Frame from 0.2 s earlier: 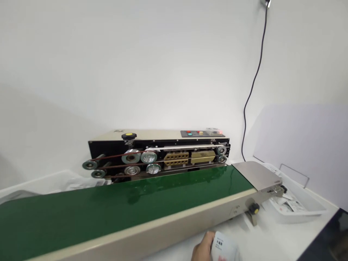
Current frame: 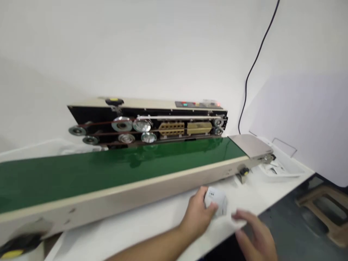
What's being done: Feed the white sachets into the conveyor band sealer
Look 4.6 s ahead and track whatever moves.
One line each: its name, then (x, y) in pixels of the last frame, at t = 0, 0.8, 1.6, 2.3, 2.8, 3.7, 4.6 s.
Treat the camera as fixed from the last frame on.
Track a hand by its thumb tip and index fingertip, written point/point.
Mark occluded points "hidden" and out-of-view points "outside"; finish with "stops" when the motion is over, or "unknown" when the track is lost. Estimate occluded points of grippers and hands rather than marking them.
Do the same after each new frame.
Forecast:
stack of white sachets: (216, 201) (215, 202) (216, 204) (216, 204) (219, 206) stops
white sachet: hidden hidden hidden hidden (230, 147) (206, 133) hidden
left hand: (213, 206)/(214, 197) (215, 208)/(214, 198) (212, 212)/(214, 199) (211, 212)/(215, 201) (211, 212)/(215, 201) (212, 212)/(216, 201) (214, 213)/(216, 202)
right hand: (230, 243)/(223, 224) (216, 199)/(219, 200) (221, 204)/(218, 197) unknown

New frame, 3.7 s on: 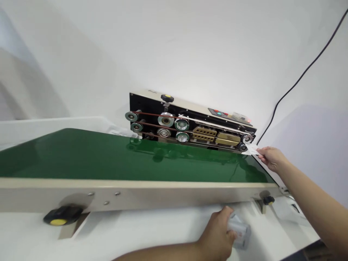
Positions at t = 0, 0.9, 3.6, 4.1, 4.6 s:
white sachet: (251, 149) hidden (173, 129) stops

